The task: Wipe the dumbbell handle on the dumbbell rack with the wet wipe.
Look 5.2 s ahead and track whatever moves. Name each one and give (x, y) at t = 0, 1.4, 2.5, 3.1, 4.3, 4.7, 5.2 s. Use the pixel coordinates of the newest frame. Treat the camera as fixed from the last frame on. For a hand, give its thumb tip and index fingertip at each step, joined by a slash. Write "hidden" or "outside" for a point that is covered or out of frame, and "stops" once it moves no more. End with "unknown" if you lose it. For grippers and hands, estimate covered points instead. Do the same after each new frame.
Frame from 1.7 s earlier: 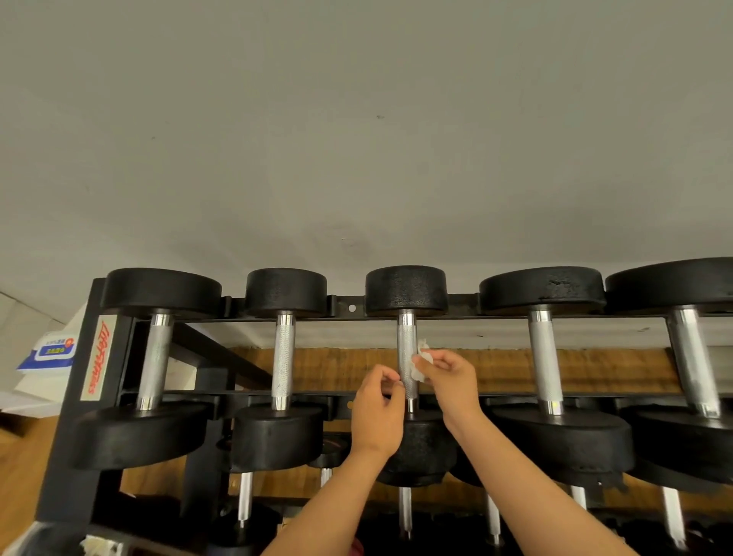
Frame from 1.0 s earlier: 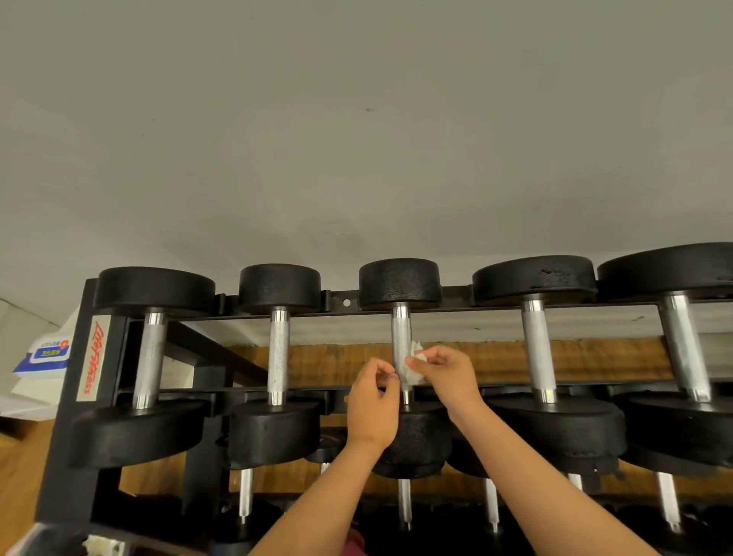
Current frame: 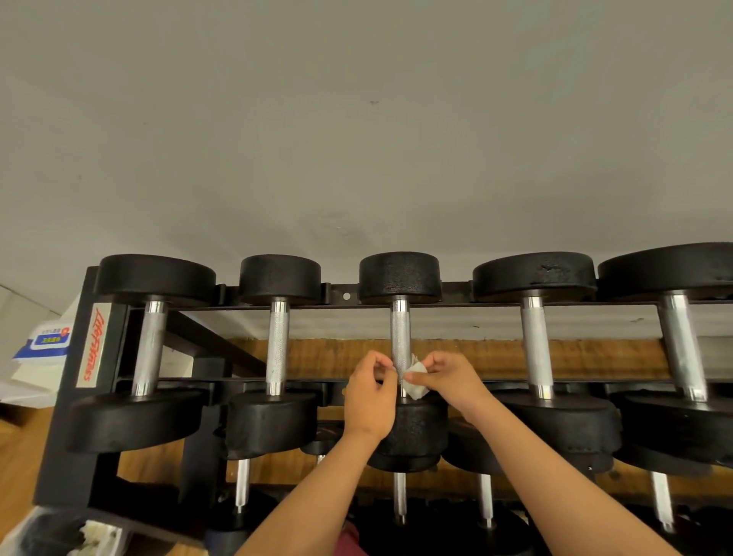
white wet wipe: (415, 379) (391, 399) (396, 383) (402, 381) (388, 375) (388, 372) (393, 363)
left hand: (390, 367)/(394, 368) (373, 381)/(380, 369) (395, 390)/(390, 380) (416, 390)/(404, 382) (404, 378)/(392, 379) (402, 373)/(395, 373) (411, 366)/(403, 361)
right hand: (404, 377)/(416, 375) (387, 391)/(379, 383) (433, 368)/(416, 375) stops

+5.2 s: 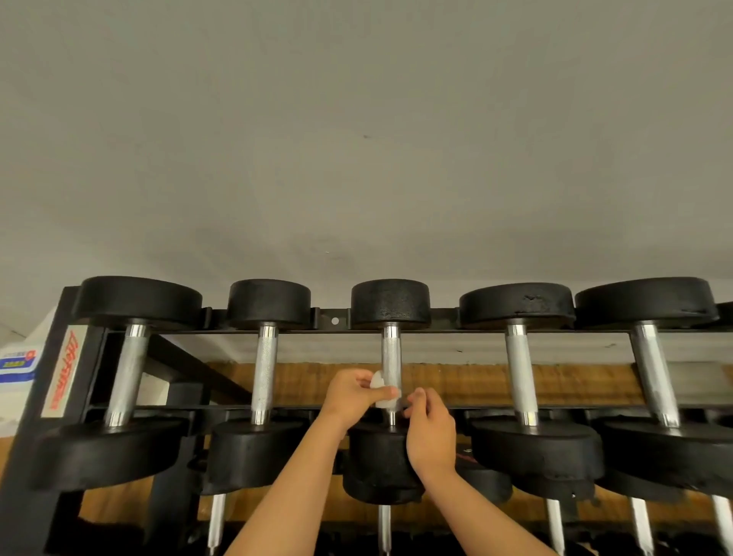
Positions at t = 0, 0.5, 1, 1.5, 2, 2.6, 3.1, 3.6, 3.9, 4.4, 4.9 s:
white wet wipe: (383, 390) (378, 385) (381, 379) (384, 377) (378, 373) (383, 361) (382, 359) (379, 350) (379, 339) stops
left hand: (400, 392)/(393, 387) (392, 385)/(385, 384) (397, 382)/(393, 368) (389, 387)/(388, 365) (390, 374)/(388, 373) (399, 364)/(393, 357) (398, 359)/(391, 361) (389, 349)/(388, 350) (389, 336)/(386, 338) stops

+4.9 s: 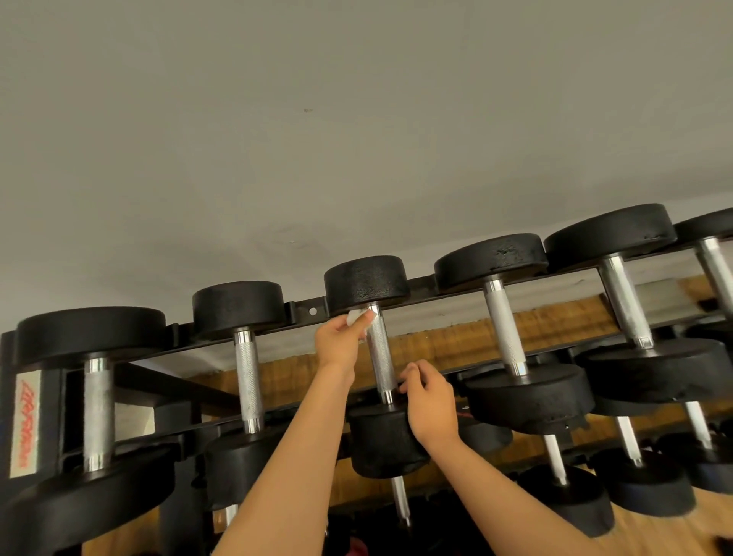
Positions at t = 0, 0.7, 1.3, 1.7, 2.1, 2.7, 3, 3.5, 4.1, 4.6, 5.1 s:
white wet wipe: (357, 318) (377, 383) (574, 414) (557, 379) (532, 390) (539, 385) (583, 329) (457, 262) (503, 237) (525, 301) (507, 299)
left hand: (371, 313)/(368, 316) (394, 396)/(384, 389) (524, 438)/(545, 405) (495, 404)/(508, 378) (494, 404)/(507, 383) (487, 381)/(508, 384) (530, 350)/(523, 340) (508, 348)/(521, 355) (506, 352)/(521, 357) stops
right hand: (410, 367)/(401, 384) (408, 383)/(406, 374) (565, 419)/(576, 407) (566, 428)/(560, 382) (561, 436)/(535, 397) (578, 438)/(542, 393) (587, 360)/(583, 317) (481, 297)/(457, 275) (521, 279)/(501, 246) (532, 288)/(516, 279) (504, 288)/(501, 284)

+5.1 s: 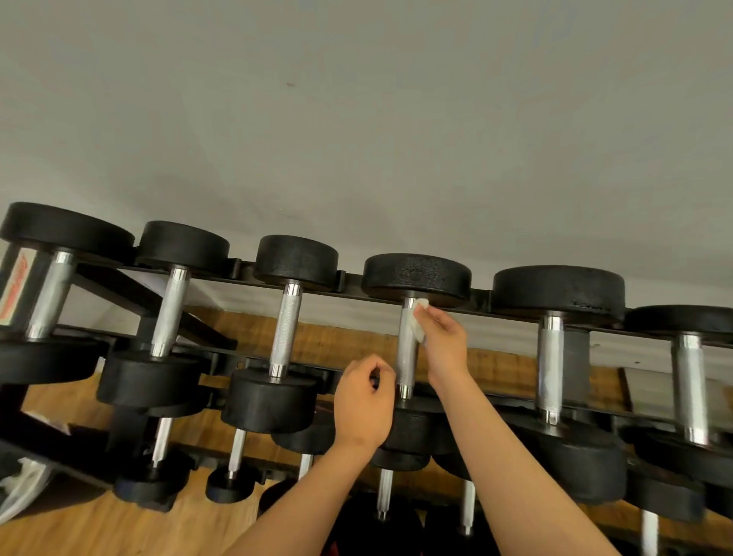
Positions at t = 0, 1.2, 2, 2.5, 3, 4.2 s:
white wet wipe: (419, 320) (418, 317) (419, 319) (423, 325) (416, 333) (415, 336)
right hand: (418, 308)/(420, 304) (416, 303)/(415, 309) (416, 308)/(418, 312) (422, 314)/(419, 319) (410, 321)/(413, 326) (406, 325)/(410, 333)

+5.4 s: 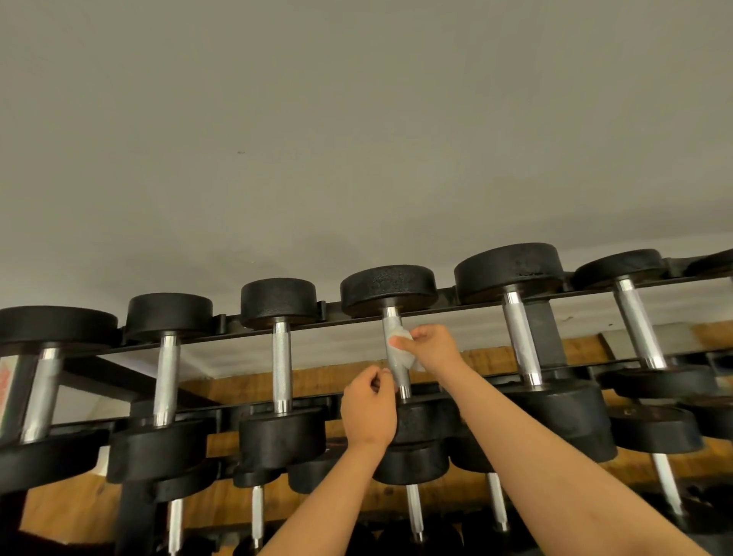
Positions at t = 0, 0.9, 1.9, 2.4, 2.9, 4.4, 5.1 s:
white wet wipe: (402, 349) (405, 358) (407, 374) (411, 378) (413, 382) (357, 358) (380, 319)
left hand: (384, 369)/(394, 389) (382, 372)/(393, 388) (383, 375)/(396, 389) (382, 376)/(397, 388) (383, 375)/(397, 387) (351, 357)/(348, 350) (382, 314)/(389, 310)
right hand: (391, 337)/(399, 346) (391, 348)/(403, 357) (396, 374)/(401, 373) (404, 385)/(411, 382) (404, 390)/(411, 389) (425, 358)/(416, 357) (413, 373)/(405, 390)

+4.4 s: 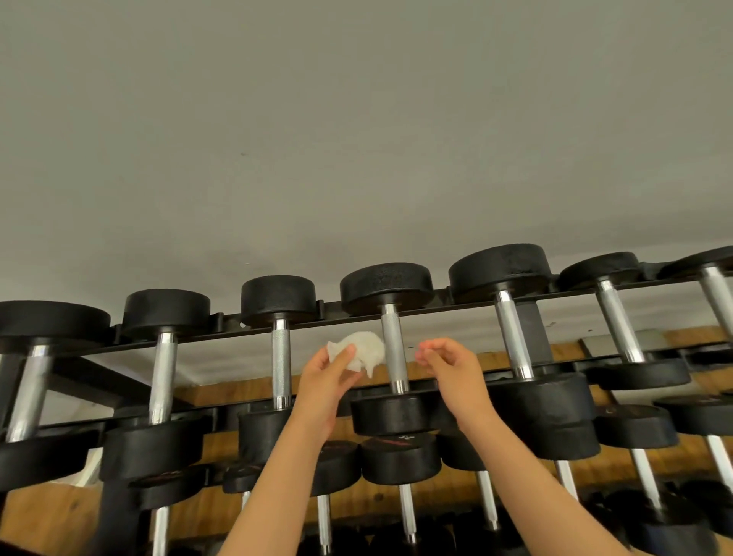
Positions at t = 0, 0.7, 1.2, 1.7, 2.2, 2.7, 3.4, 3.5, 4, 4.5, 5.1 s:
white wet wipe: (360, 351) (380, 315) (382, 320) (387, 317) (380, 313) (385, 312) (385, 317) (383, 317) (385, 322) (386, 325) (386, 330)
left hand: (354, 349)/(351, 343) (382, 311)/(388, 307) (368, 314)/(377, 309) (388, 316)/(381, 307) (383, 307)/(386, 313) (388, 308)/(383, 310) (392, 313)/(383, 313) (386, 314)/(384, 317) (392, 316)/(391, 320) (389, 318)/(390, 329) (389, 323)/(388, 340)
right hand: (424, 351)/(416, 349) (412, 366)/(405, 383) stops

